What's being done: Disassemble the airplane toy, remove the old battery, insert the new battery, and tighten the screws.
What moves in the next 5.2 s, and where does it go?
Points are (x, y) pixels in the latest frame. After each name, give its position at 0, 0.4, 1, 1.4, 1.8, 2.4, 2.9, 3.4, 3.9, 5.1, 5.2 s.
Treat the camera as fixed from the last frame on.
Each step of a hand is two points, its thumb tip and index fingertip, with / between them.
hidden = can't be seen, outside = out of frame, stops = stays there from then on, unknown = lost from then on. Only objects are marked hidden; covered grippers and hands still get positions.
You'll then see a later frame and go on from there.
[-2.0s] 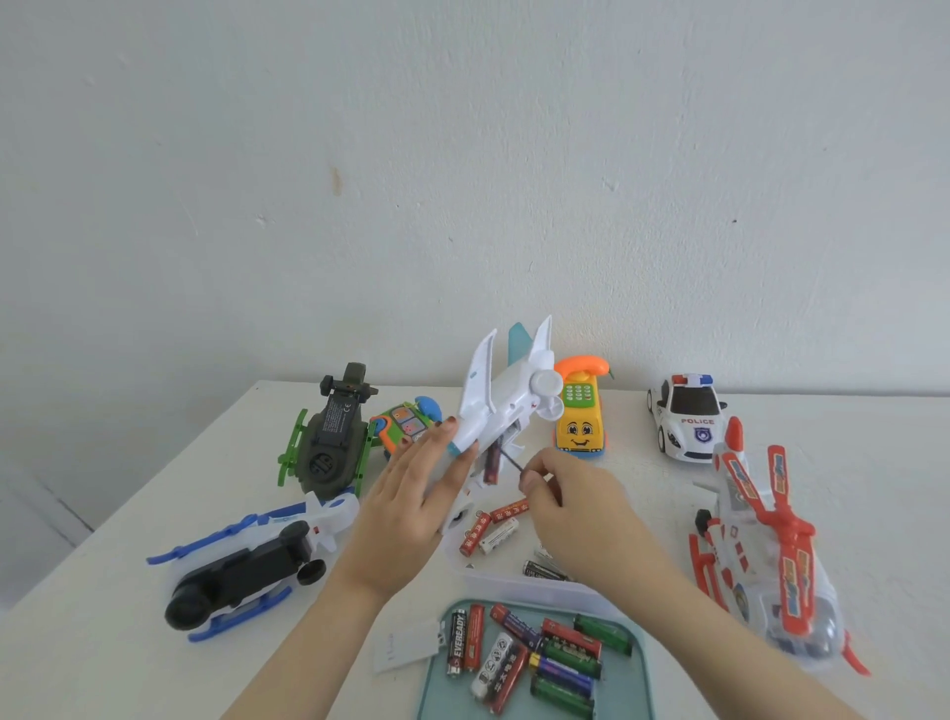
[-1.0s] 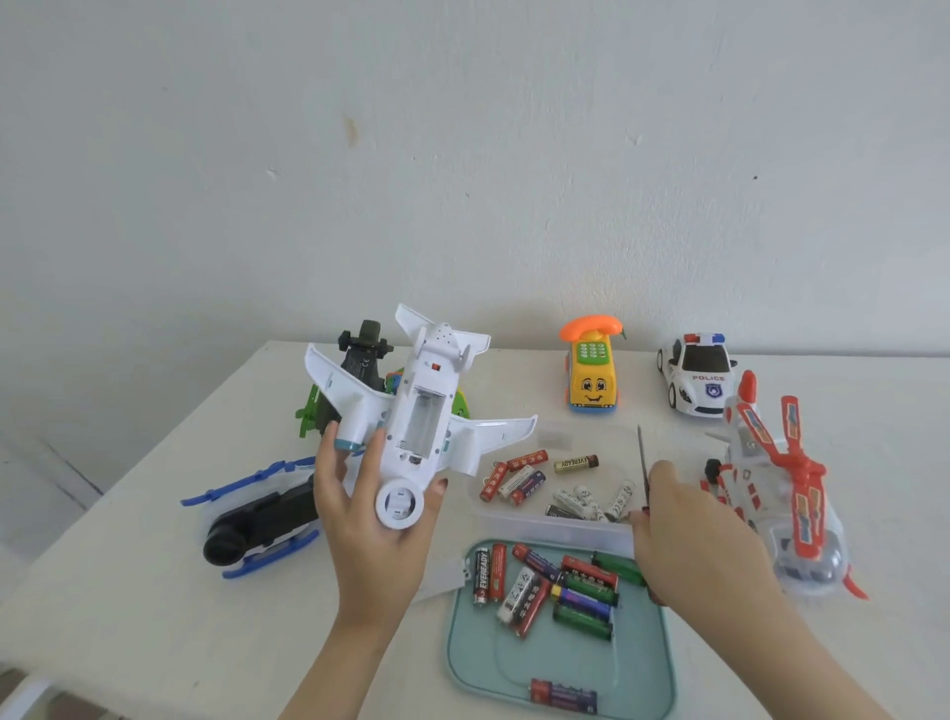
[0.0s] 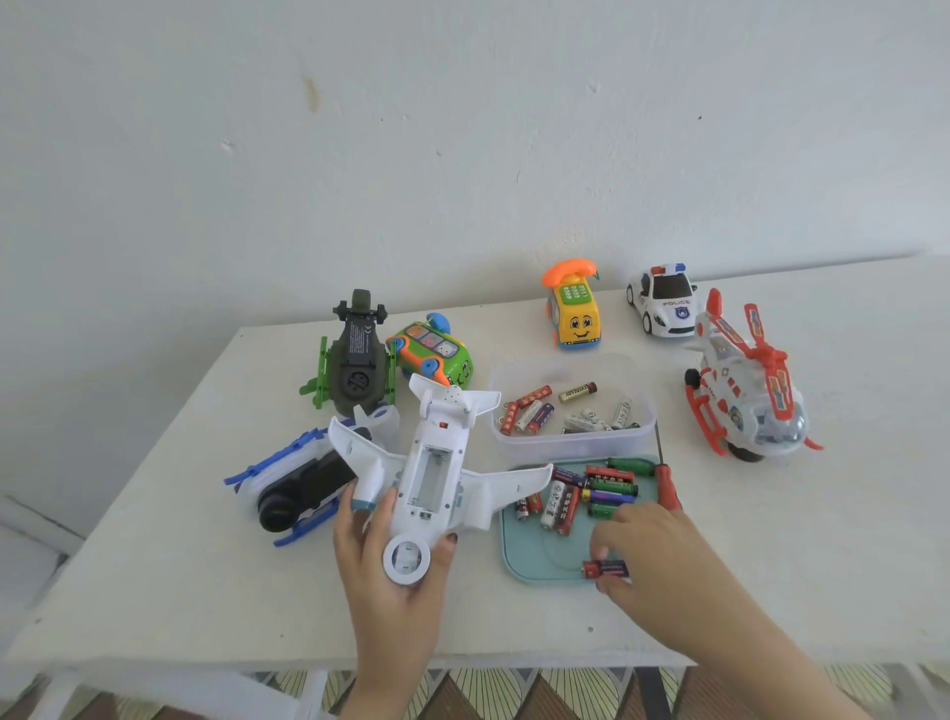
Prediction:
white toy airplane: (430, 480) (446, 495) (438, 491) (436, 493) (436, 492) (433, 490) (438, 494) (431, 492) stops
dark blue and red battery: (606, 569) (563, 532) (486, 513) (441, 502) (443, 487) (440, 486) (443, 487) (435, 486) (431, 484) stops
white battery: (552, 505) hidden hidden hidden hidden hidden hidden hidden (550, 506) (483, 512) (456, 502)
left hand: (453, 541)/(399, 486) (458, 570)/(417, 499) (449, 566)/(406, 463) (446, 566)/(404, 464) (447, 566)/(403, 463) (443, 565)/(399, 465) (444, 566)/(409, 480) (439, 565)/(400, 481) stops
right hand: (579, 557)/(578, 543) (546, 526)/(534, 509) (447, 506)/(435, 493) (450, 506)/(432, 507) (447, 516)/(431, 511) (461, 526)/(440, 513) (465, 521)/(446, 502) (510, 498)/(482, 463) (548, 543)/(549, 518) (464, 527)/(466, 493) (435, 527)/(436, 496)

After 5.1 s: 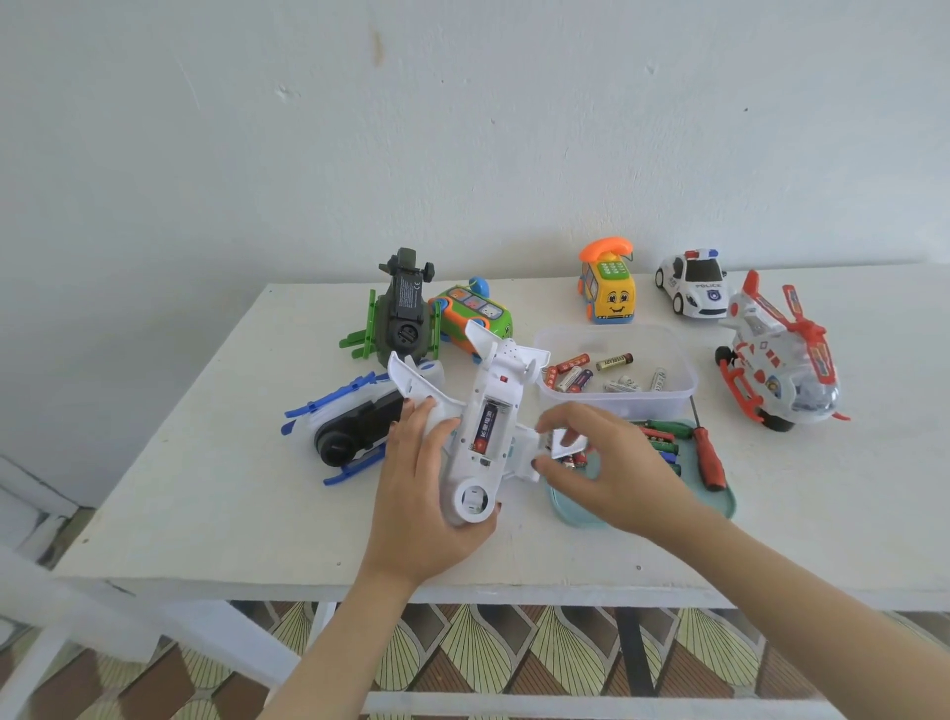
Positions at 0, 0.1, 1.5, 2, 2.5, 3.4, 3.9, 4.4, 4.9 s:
white battery: (543, 453) (517, 442) (495, 421) (491, 430) (489, 427) (491, 427) (490, 426) (487, 438) (490, 435)
black Eveready battery: hidden hidden hidden (566, 458) (571, 462) (582, 478) (525, 428) (492, 405) (479, 425)
right hand: (533, 460)/(532, 431) (505, 459)/(504, 432) (497, 437)/(492, 431) (595, 435)/(579, 422) (586, 484)/(573, 470) (574, 466)/(560, 450) (534, 423)/(519, 406) (481, 408)/(500, 398) (499, 427)/(492, 401)

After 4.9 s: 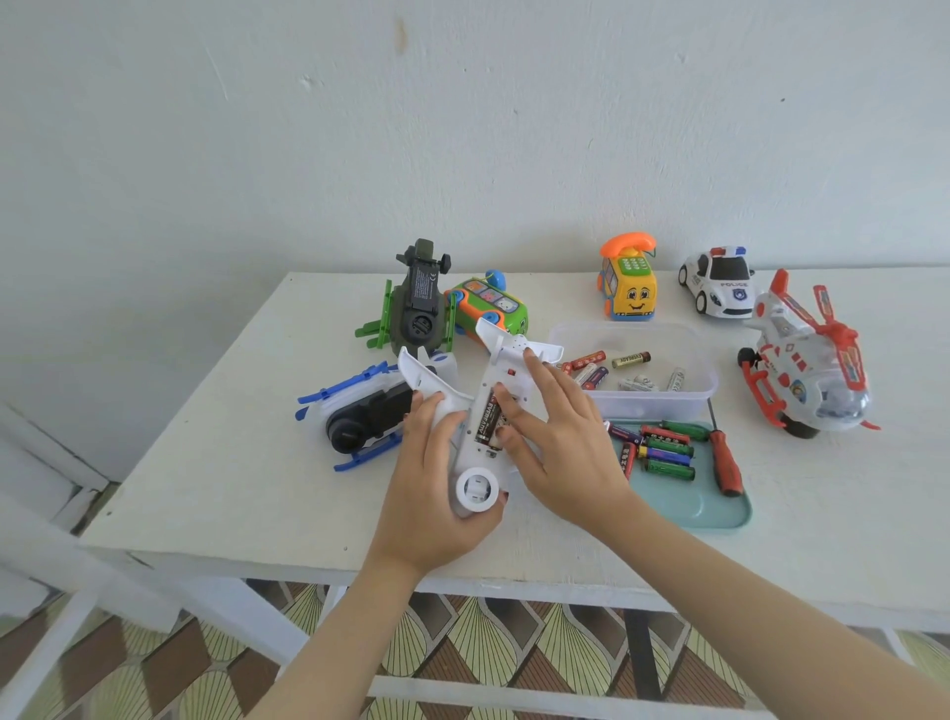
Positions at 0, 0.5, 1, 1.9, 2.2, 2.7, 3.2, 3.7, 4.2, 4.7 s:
white toy airplane: (494, 420) (495, 421) (467, 400) (490, 414) stops
red-handled screwdriver: (720, 445) (720, 445) (720, 445) (720, 445) (720, 445) (720, 445) (720, 445) (720, 445) (720, 445) (732, 396)
white battery: (499, 429) (502, 427) (474, 400) (496, 422) hidden hidden hidden hidden hidden hidden
black Eveready battery: (488, 419) (489, 418) (459, 398) (484, 411) (482, 417) hidden hidden hidden hidden hidden
white battery cover: hidden hidden (522, 454) (522, 414) (501, 417) (496, 417) stops
left hand: (504, 484)/(465, 411) (506, 485)/(465, 412) (486, 463)/(432, 398) (502, 478)/(459, 404) (504, 481)/(462, 406) (503, 483)/(462, 410) (505, 484)/(484, 426) (498, 483)/(477, 425) stops
right hand: (508, 421)/(502, 395) (512, 428)/(502, 392) (546, 450)/(553, 429) (525, 419)/(523, 419) (508, 433)/(508, 433) (503, 432)/(506, 434) (501, 424)/(520, 436) (519, 417)/(538, 429) (709, 447)/(738, 454) (722, 395)/(734, 399)

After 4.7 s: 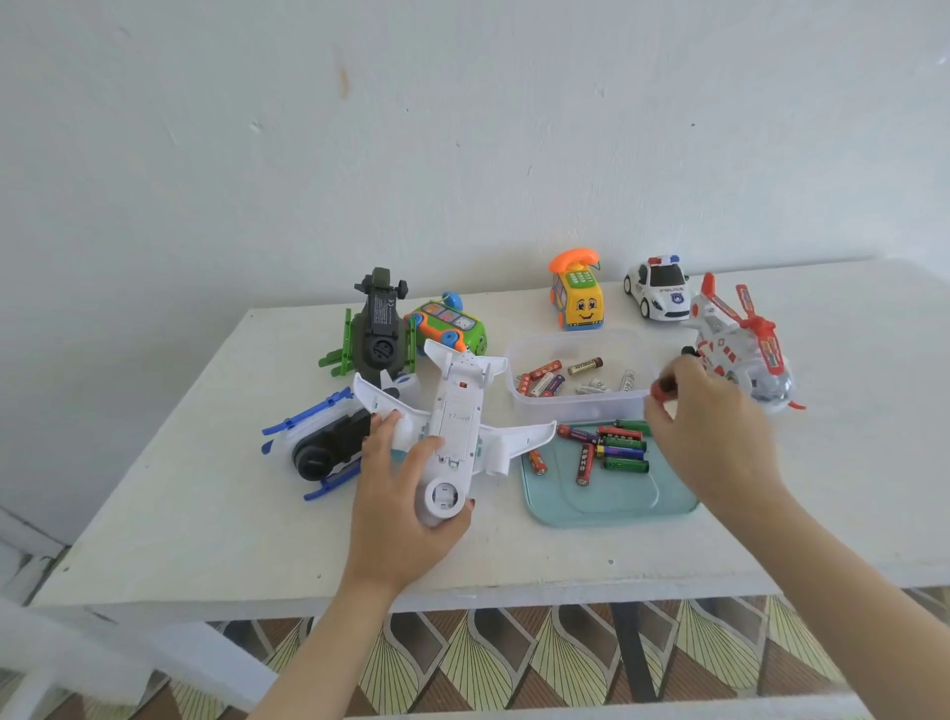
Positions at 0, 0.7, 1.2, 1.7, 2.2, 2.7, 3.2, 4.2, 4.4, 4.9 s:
red-handled screwdriver: (667, 387) (480, 415) (475, 417) (460, 416) (450, 411) (436, 406) (433, 406) (444, 410) (447, 408) (428, 413)
left hand: (465, 496)/(439, 443) (466, 490)/(419, 422) (465, 491)/(419, 424) (465, 491)/(418, 424) (467, 493)/(422, 429) (471, 496)/(429, 434) stops
right hand: (660, 388)/(671, 390) (492, 408)/(484, 378) (493, 405)/(486, 381) (466, 411)/(452, 380) (441, 376)/(434, 336) (442, 364)/(417, 344) (441, 373)/(401, 358) (430, 375)/(411, 319) (453, 356)/(421, 316) (421, 382)/(389, 344)

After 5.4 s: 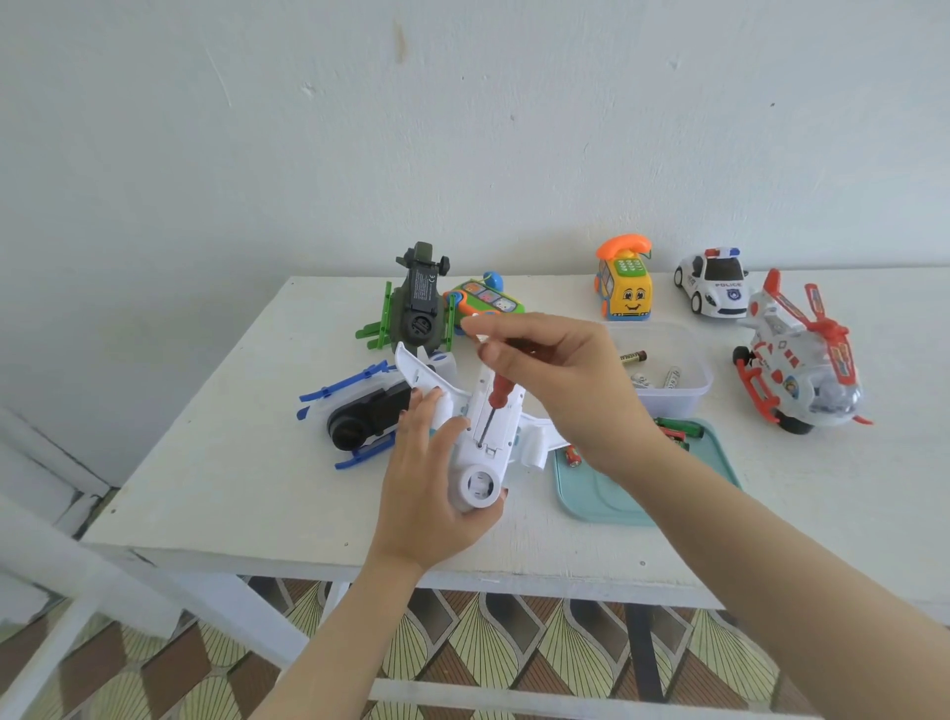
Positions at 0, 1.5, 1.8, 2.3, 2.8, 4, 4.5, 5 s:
red-handled screwdriver: (500, 393) (500, 388) (493, 390) (499, 391) (499, 391) (494, 401) (484, 405) (497, 403)
left hand: (503, 483)/(467, 422) (501, 483)/(467, 421) (500, 483)/(466, 421) (501, 483)/(464, 418) (501, 482)/(463, 416) (501, 481)/(455, 408) stops
right hand: (486, 345)/(468, 323) (517, 331)/(487, 342) (497, 343)/(477, 325) (500, 344)/(483, 336) (507, 346)/(485, 332) (484, 363)/(474, 343) (492, 373)/(458, 359) (501, 375)/(476, 341)

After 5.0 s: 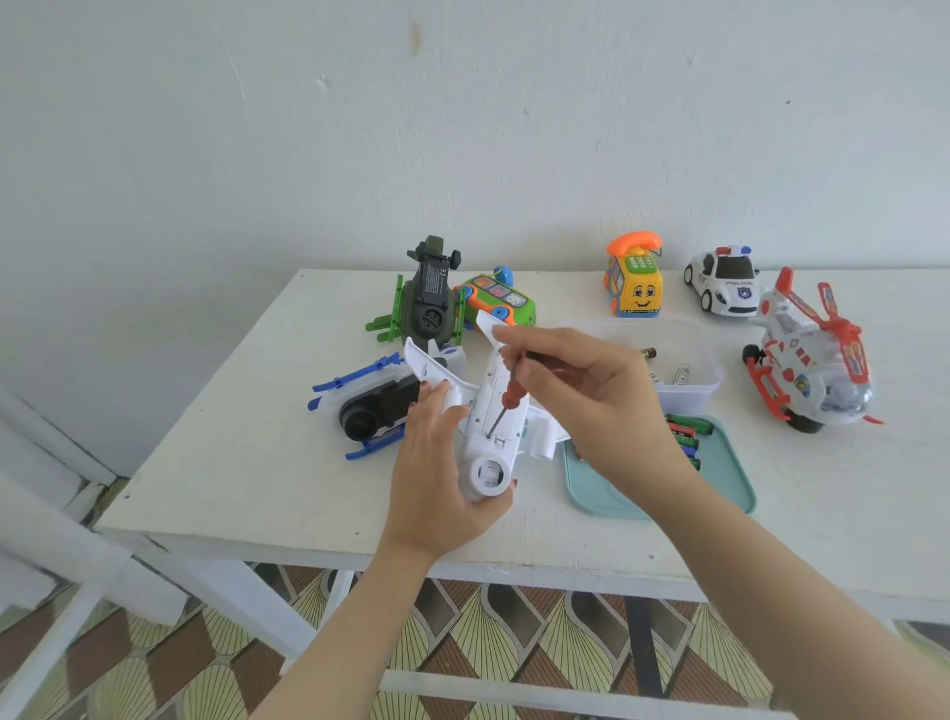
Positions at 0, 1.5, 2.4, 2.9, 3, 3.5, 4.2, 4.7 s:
right hand: (518, 366)/(494, 332) (502, 373)/(479, 323) (496, 365)/(488, 326) (507, 349)/(502, 307) (524, 349)/(508, 295) (505, 360)/(477, 323) (520, 359)/(498, 328) (471, 361)/(495, 362)

